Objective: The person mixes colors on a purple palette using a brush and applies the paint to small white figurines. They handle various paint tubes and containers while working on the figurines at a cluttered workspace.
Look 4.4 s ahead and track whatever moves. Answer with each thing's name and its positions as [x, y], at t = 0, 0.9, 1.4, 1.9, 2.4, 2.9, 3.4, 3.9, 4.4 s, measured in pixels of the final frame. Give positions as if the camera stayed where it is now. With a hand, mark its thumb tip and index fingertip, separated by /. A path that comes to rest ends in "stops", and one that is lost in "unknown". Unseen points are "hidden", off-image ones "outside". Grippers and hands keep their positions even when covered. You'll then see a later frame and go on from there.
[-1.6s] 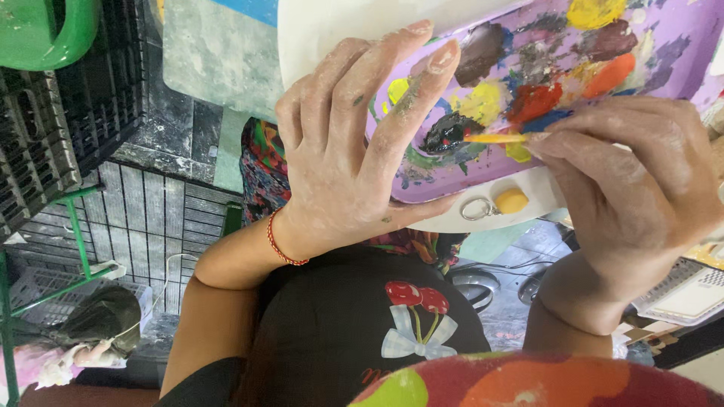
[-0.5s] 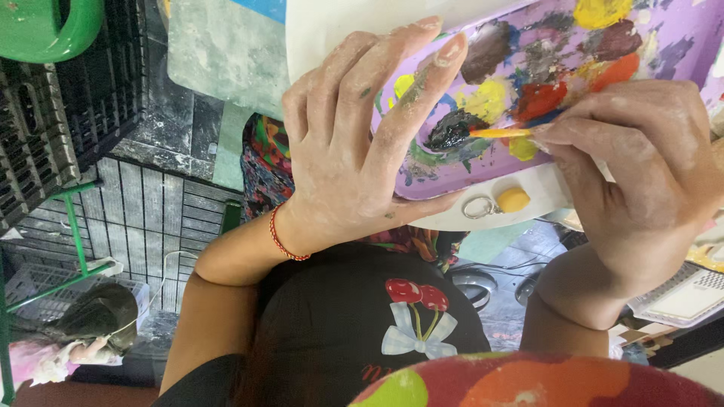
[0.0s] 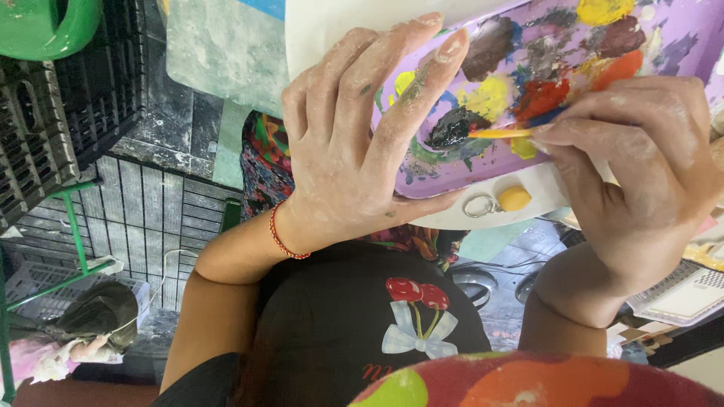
right hand: [542, 152]/[556, 135] [552, 144]/[563, 131] [548, 143]/[552, 127] [558, 144]/[548, 126] [557, 142]/[555, 119] [545, 161]/[538, 129] [547, 138]/[542, 118] [563, 140]/[565, 131] [556, 142]/[552, 128]

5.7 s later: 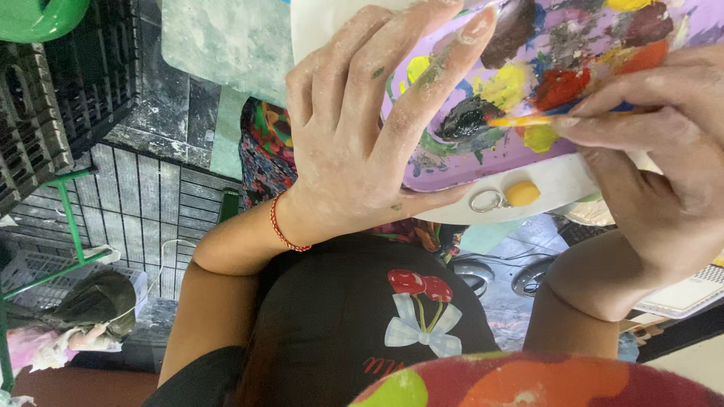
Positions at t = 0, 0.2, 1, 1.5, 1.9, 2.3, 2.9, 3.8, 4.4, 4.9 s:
left hand: [483, 173]/[465, 37] [488, 173]/[468, 39] [476, 180]/[468, 38] [477, 175]/[470, 36] [476, 176]/[467, 40] [478, 179]/[464, 36] [452, 188]/[463, 30] unknown
right hand: [572, 138]/[576, 124] [577, 139]/[570, 125] [572, 138]/[571, 126] [578, 136]/[579, 118] [559, 136]/[561, 122] [546, 143]/[561, 114] [548, 145]/[558, 125] unknown

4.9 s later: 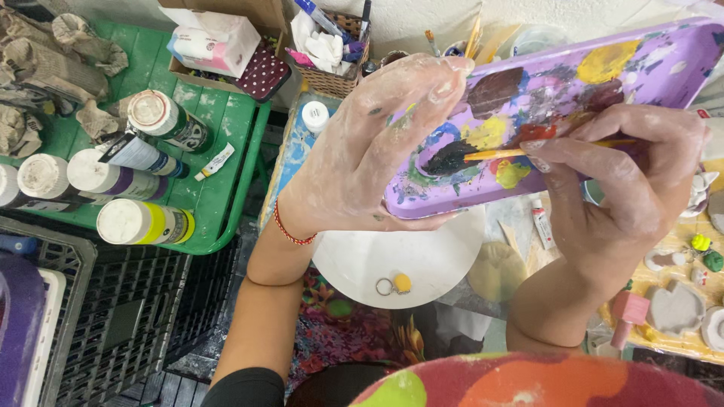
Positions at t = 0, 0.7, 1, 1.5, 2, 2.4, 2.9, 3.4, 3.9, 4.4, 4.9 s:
left hand: [444, 206]/[438, 96] [431, 196]/[428, 83] [431, 196]/[424, 84] [426, 198]/[433, 84] [424, 195]/[438, 80] [426, 196]/[436, 84] [426, 194]/[433, 80] [430, 205]/[435, 68] [428, 203]/[436, 78] [425, 204]/[428, 71] [429, 202]/[427, 68]
right hand: [545, 163]/[550, 152] [540, 158]/[551, 150] [541, 156]/[553, 149] [540, 161]/[546, 146] [539, 159]/[554, 145] [547, 164]/[561, 152] [551, 161]/[565, 153] [547, 160]/[561, 151] [532, 160]/[547, 153] [542, 162]/[551, 155] [537, 150]/[545, 143]

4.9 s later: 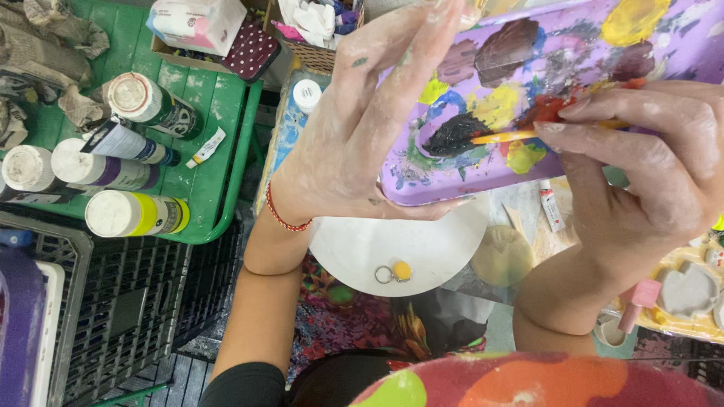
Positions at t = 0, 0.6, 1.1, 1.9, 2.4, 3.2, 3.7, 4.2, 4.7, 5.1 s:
orange-handled paintbrush: [529, 135] [526, 142] [523, 143] [536, 143] [543, 141] [524, 150] [522, 151] [529, 150] stops
left hand: [433, 191]/[432, 39] [439, 197]/[437, 38] [434, 199]/[436, 39] [434, 199]/[433, 35] [429, 192]/[424, 35] [441, 188]/[450, 57] [438, 194]/[450, 62] stops
right hand: [551, 132]/[561, 124] [535, 151]/[551, 136] [535, 145]/[545, 143] [557, 137]/[557, 134] [569, 147]/[569, 139] [562, 155]/[557, 147] [559, 155]/[556, 145] [557, 156]/[555, 146] [563, 158]/[560, 149] [561, 160]/[557, 150]

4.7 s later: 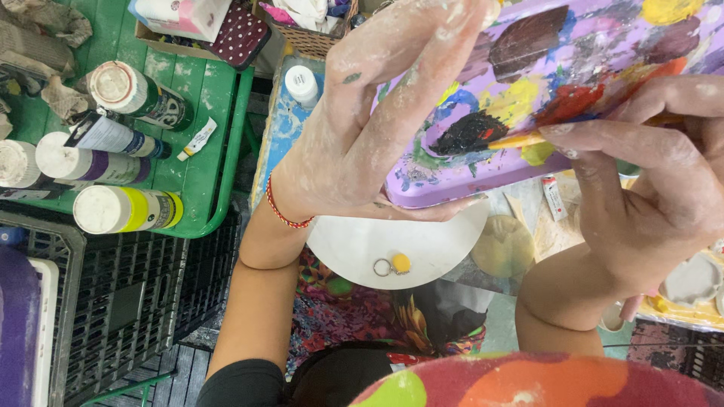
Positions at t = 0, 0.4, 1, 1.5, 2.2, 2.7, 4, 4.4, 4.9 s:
purple paint palette: [578, 76] [586, 73] [583, 72] [590, 75] [584, 70] [582, 68] [587, 68] [595, 68] [593, 66]
orange-handled paintbrush: [539, 137] [544, 136] [532, 136] [539, 136] [543, 133] [538, 130] [540, 128] [552, 125] [557, 121]
left hand: [437, 182]/[444, 36] [437, 182]/[449, 40] [440, 184]/[453, 19] [447, 183]/[460, 29] [439, 189]/[448, 23] [435, 183]/[437, 27] [438, 178]/[448, 25] [439, 177]/[454, 28] [438, 179]/[450, 24]
right hand: [575, 143]/[572, 134] [573, 147]/[569, 137] [575, 147]/[568, 132] [571, 150]/[567, 136] [576, 145]/[573, 132] [578, 143]/[575, 129] [582, 140]/[582, 122] [584, 138]/[587, 120] [589, 134]/[597, 119]

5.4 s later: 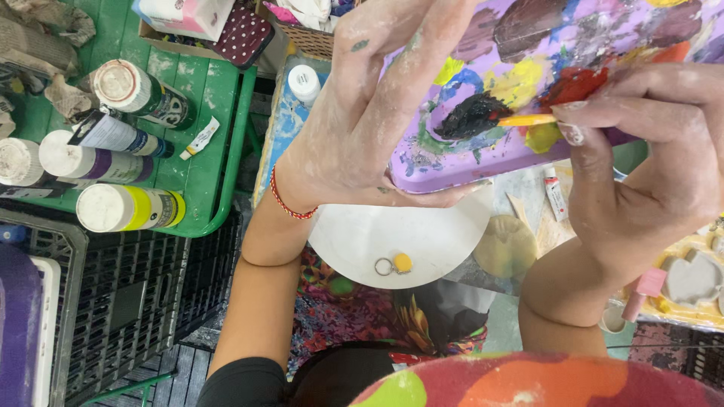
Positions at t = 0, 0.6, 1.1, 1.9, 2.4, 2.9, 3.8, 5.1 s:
orange-handled paintbrush: [550, 119] [539, 130] [540, 129] hidden hidden hidden [552, 114] [544, 123]
left hand: [432, 175]/[443, 27] [428, 170]/[430, 32] [433, 174]/[439, 23] [432, 169]/[433, 23] [432, 173]/[428, 29] [430, 175]/[429, 26] [434, 180]/[433, 24] [438, 178]/[439, 23]

